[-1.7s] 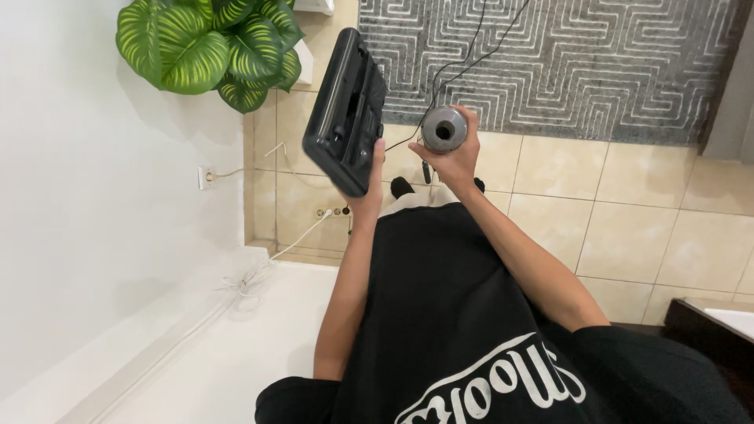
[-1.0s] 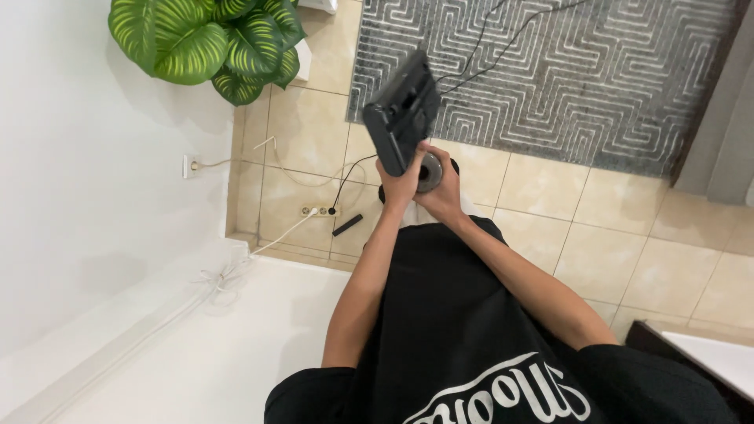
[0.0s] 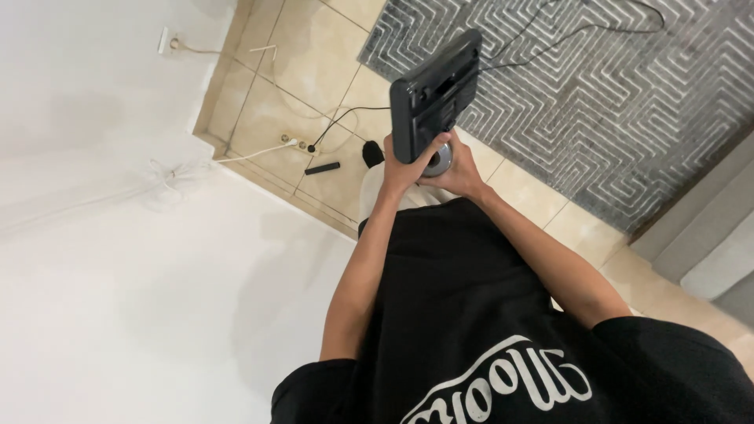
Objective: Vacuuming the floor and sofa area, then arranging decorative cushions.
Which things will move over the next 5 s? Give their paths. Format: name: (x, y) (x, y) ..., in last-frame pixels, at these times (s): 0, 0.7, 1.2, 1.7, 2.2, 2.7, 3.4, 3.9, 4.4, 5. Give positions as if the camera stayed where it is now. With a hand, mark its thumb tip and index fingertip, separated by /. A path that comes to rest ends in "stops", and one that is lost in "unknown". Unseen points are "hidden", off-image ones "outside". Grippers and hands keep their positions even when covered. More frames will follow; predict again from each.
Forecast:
black vacuum floor head: (435, 94) (386, 111) (399, 103) (423, 75) (415, 42) (338, 42) (241, 51) (268, 33) (272, 35) (332, 65)
stick vacuum cleaner body: (437, 159) (459, 165) (497, 190) (483, 184) (407, 177) (394, 144) (369, 102) (378, 98) (394, 101) (383, 119)
left hand: (445, 138)/(433, 129) (409, 132)/(394, 125) (385, 144)/(410, 120) (400, 131)/(454, 107) (378, 98)/(444, 96) (334, 82)/(379, 73) (243, 121)/(274, 67) (319, 104)/(335, 84) (324, 100)/(328, 75) (317, 150)/(334, 135)
right hand: (413, 180)/(430, 127) (434, 188)/(459, 136) (455, 215)/(500, 153) (430, 204)/(490, 148) (408, 218)/(427, 116) (374, 198)/(388, 107) (349, 138)/(385, 69) (345, 132)/(394, 72) (357, 120)/(414, 78) (358, 146)/(381, 123)

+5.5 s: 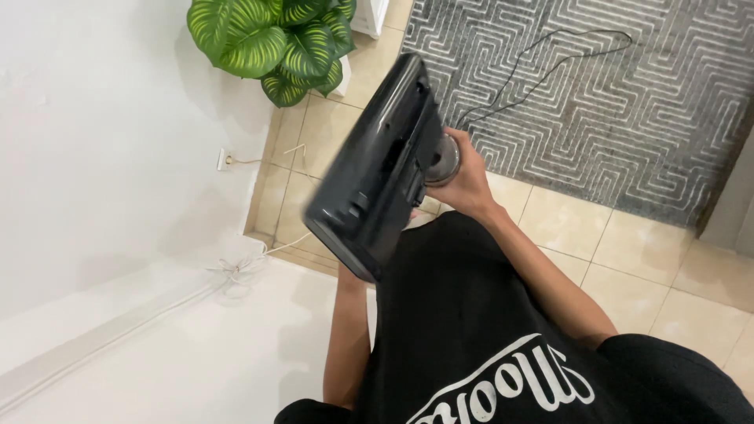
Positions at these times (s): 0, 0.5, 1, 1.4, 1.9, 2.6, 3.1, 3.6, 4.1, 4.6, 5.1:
black vacuum floor head: (375, 165) (392, 159) (367, 227) (388, 221) (352, 194) (303, 181) (326, 169) (367, 204) (360, 198) (386, 187) (395, 146)
stick vacuum cleaner body: (443, 159) (449, 143) (453, 150) (452, 158) (437, 173) (424, 203) (421, 210) (419, 225) (423, 225) (450, 208) (473, 165)
left hand: (393, 211)/(380, 184) (367, 206)/(358, 199) (365, 247)/(378, 240) (390, 249)/(387, 230) (371, 231)/(338, 215) (337, 219)/(310, 207) (335, 211)/(336, 196) (343, 226)/(353, 216) (375, 213)/(344, 183) (391, 201)/(365, 172) (400, 178)/(385, 172)
right hand: (417, 183)/(443, 130) (435, 157)/(447, 124) (433, 179)/(455, 126) (434, 188)/(452, 135) (425, 202)/(434, 148) (418, 228)/(409, 178) (420, 233)/(401, 188) (428, 250)/(396, 213) (430, 249)/(401, 208) (455, 236)/(426, 195) (459, 197)/(464, 142)

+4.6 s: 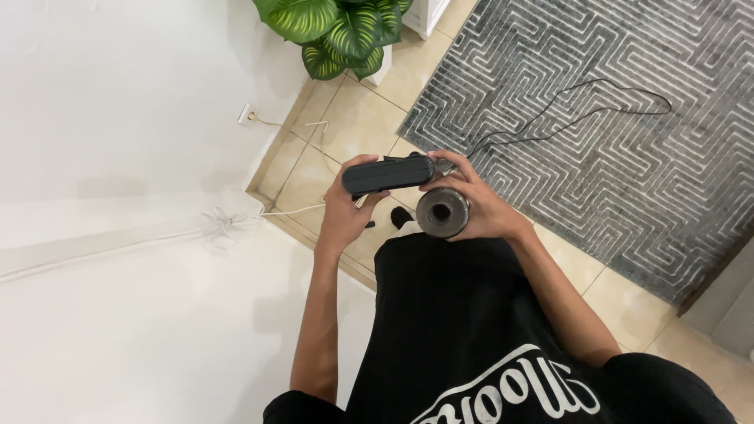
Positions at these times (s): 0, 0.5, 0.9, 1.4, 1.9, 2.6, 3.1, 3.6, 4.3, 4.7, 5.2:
black vacuum floor head: (388, 175) (408, 140) (422, 97) (508, 114) (528, 122) (508, 131) (474, 131) (455, 141) (425, 146) (440, 138) (441, 149)
stick vacuum cleaner body: (442, 212) (475, 177) (486, 158) (511, 160) hidden hidden (492, 183) (481, 184) (455, 188) hidden hidden
left hand: (389, 191)/(372, 156) (403, 172)/(392, 162) (443, 159)/(432, 140) (508, 160)/(470, 148) (495, 165)/(465, 163) (488, 175)/(449, 174) (464, 174)/(425, 177) (452, 183)/(409, 185) (442, 194)/(389, 189) (427, 177)/(397, 185) (417, 187)/(391, 190)
right hand: (440, 239)/(424, 193) (454, 204)/(473, 153) (458, 180)/(494, 133) (480, 169)/(516, 130) (505, 170)/(517, 140) (471, 188)/(506, 140) (462, 190)/(489, 148) (450, 197)/(480, 153) (431, 207)/(457, 163) (442, 187)/(462, 151) (433, 200)/(441, 166)

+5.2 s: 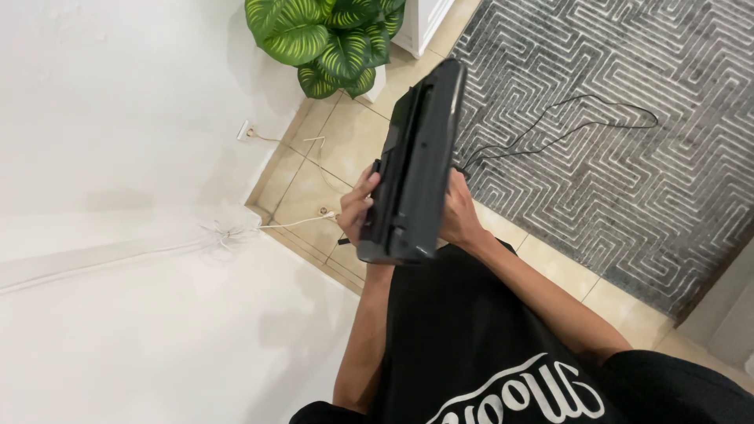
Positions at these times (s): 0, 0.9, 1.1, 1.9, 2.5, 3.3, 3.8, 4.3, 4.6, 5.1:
black vacuum floor head: (412, 163) (393, 177) (397, 163) (411, 146) (383, 169) (387, 172) (389, 186) (399, 183) (403, 165) (397, 118)
stick vacuum cleaner body: hidden (425, 195) (431, 186) (429, 189) (453, 192) (424, 183) (425, 192) (434, 189) (429, 183) (409, 163)
left hand: (392, 198)/(368, 200) (422, 205)/(390, 197) (431, 213)/(391, 183) (448, 132)/(398, 61) (418, 162)/(402, 103) (392, 187)/(371, 126) (386, 191)/(398, 194) (396, 184)/(408, 198) (342, 157)/(397, 163) (406, 175)/(404, 138)
right hand: (413, 210)/(418, 178) (406, 210)/(424, 169) (414, 204)/(432, 162) (405, 189)/(429, 148) (400, 182)/(416, 147) (405, 198)/(427, 158) (406, 210)/(424, 167) (418, 201)/(434, 165) (409, 205)/(430, 159) (389, 182)/(425, 115)

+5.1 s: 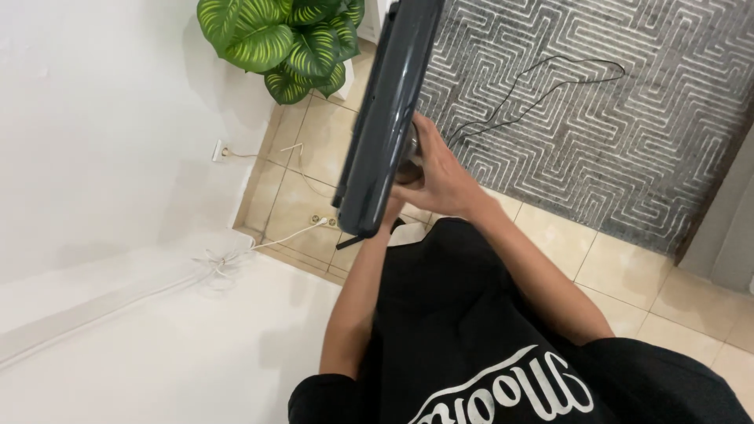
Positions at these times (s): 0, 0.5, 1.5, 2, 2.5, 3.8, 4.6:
black vacuum floor head: (389, 115) (314, 46) (470, 45) (503, 45) (538, 109) (616, 100) (563, 85)
stick vacuum cleaner body: (410, 159) (437, 127) (561, 4) (521, 144) (535, 171) (610, 140) (558, 124)
black power cord: (521, 117) (521, 117) (521, 117) (521, 117) (521, 117) (490, 188) (445, 197)
left hand: (408, 172)/(397, 134) (407, 117)/(417, 52) outside (512, 71)/(526, 91) (519, 150)/(524, 173) (472, 198)/(460, 205) (417, 197)/(409, 210)
right hand: (393, 182)/(419, 107) (464, 198)/(479, 151) (644, 337)/(651, 352) outside outside (611, 277)/(595, 300) (551, 257)/(538, 274)

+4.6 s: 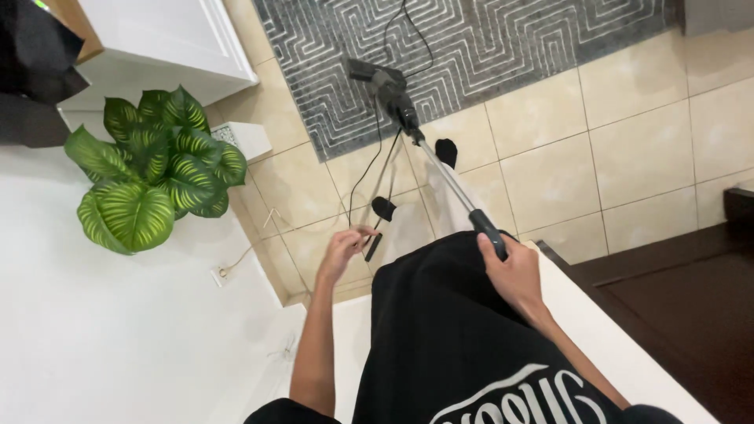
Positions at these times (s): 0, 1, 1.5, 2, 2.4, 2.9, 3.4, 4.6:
black vacuum floor head: (373, 74) (347, 134) (305, 145) (289, 111) (308, 129) (315, 136) (327, 125) (304, 142)
stick vacuum cleaner body: (401, 108) (375, 160) (338, 164) (324, 134) (331, 152) (332, 163) (346, 152) (322, 166)
black power cord: (375, 224) (304, 313) (249, 329) (233, 365) outside (191, 354) (199, 331) (162, 332)
left hand: (357, 235)/(360, 248) (305, 359)/(301, 372) (279, 368)/(263, 380) outside outside (283, 291)/(293, 293) (220, 321)/(231, 319) (238, 309)/(248, 305)
right hand: (480, 237)/(484, 252) (449, 259)/(450, 276) (430, 246)/(434, 263) (409, 210)/(417, 226) (401, 223)/(418, 230) (384, 251)/(400, 253) (399, 244)/(418, 232) (375, 255)/(396, 243)

